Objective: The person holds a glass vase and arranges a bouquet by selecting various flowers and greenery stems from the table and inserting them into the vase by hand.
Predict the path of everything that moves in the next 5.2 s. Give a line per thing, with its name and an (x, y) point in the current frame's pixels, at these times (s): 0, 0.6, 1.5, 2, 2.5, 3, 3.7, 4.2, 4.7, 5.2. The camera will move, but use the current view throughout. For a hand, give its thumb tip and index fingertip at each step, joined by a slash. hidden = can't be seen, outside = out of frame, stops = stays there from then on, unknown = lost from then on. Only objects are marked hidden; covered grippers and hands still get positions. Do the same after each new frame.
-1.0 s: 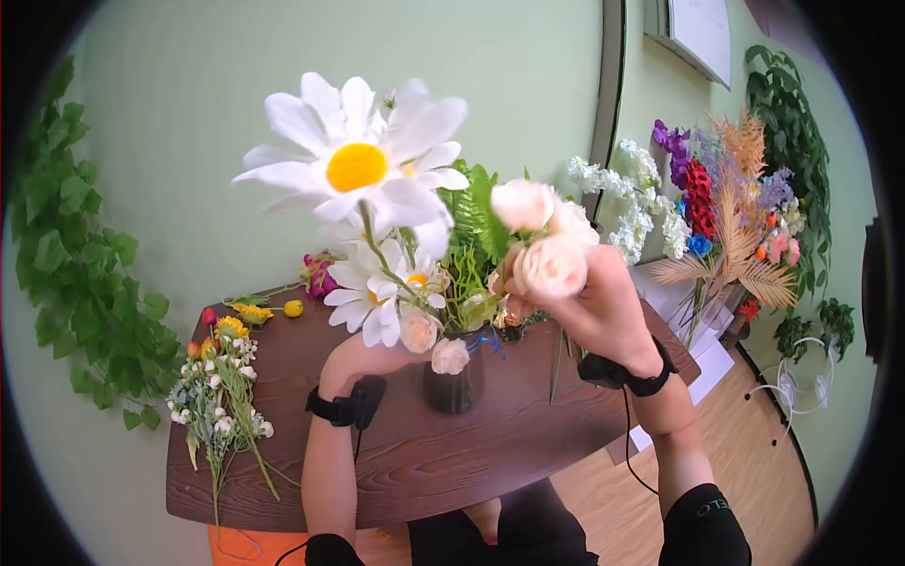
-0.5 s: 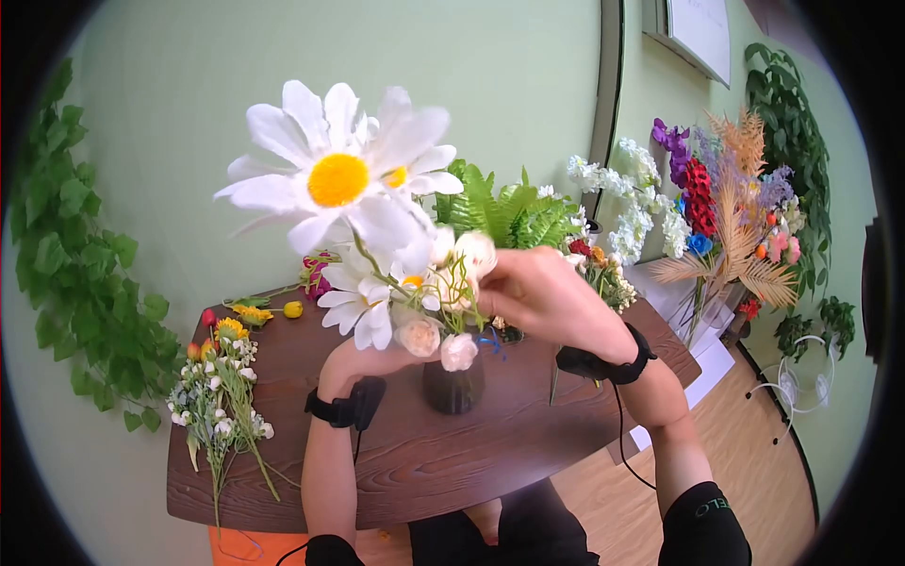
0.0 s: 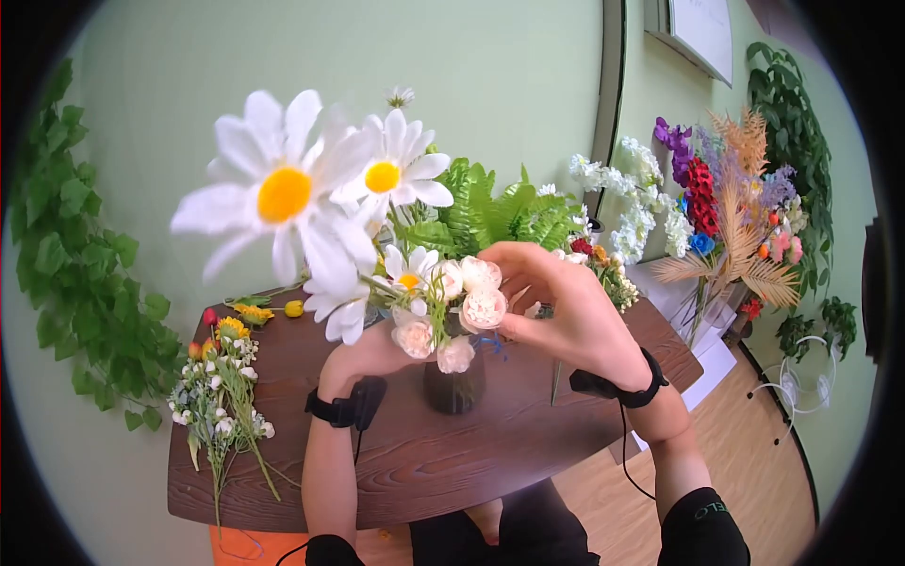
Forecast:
glass vase with bouquet: (454, 386) (454, 386) (463, 378) (467, 363) (470, 382) (476, 383) (497, 374) (488, 374) stops
pale pink rose sprig: (471, 290) (466, 319) (435, 314) stops
pale pink rose sprig: hidden hidden hidden hidden hidden hidden (628, 190) (572, 132) (621, 151) (512, 178)
left hand: (442, 357)/(444, 320) (447, 356)/(449, 312) (428, 362)/(426, 328) (400, 368)/(398, 344) (406, 355)/(405, 328) (439, 373)/(438, 339) (467, 350)/(465, 298) (463, 352)/(458, 304) (455, 363)/(451, 298) (453, 367)/(452, 307)
right hand: (498, 316)/(487, 279) (498, 321)/(475, 296) (485, 385)/(469, 340) (459, 392)/(446, 338) (467, 387)/(466, 329) (596, 295)/(607, 303) (599, 228)/(585, 233) (558, 204)/(547, 206) (589, 184)/(576, 191) (518, 287)/(511, 251)

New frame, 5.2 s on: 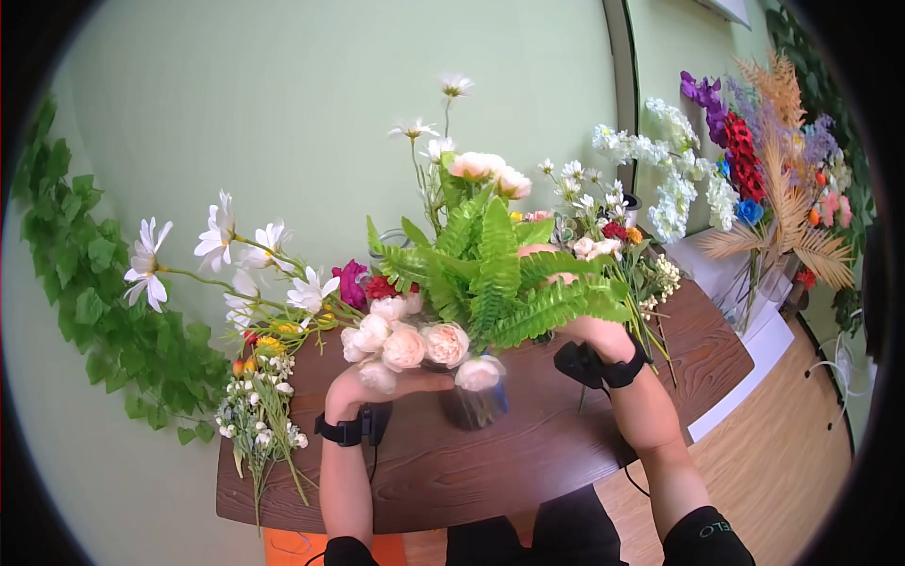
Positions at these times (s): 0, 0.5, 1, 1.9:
pale pink rose sprig: (491, 177) (526, 198) hidden hidden
left hand: (454, 387)/(449, 324) (453, 388)/(453, 333) (456, 389)/(461, 343) (392, 456)/(387, 408)
right hand: (510, 304)/(501, 262) (510, 271)/(504, 259) (511, 331)/(488, 300) (460, 391)/(447, 352)

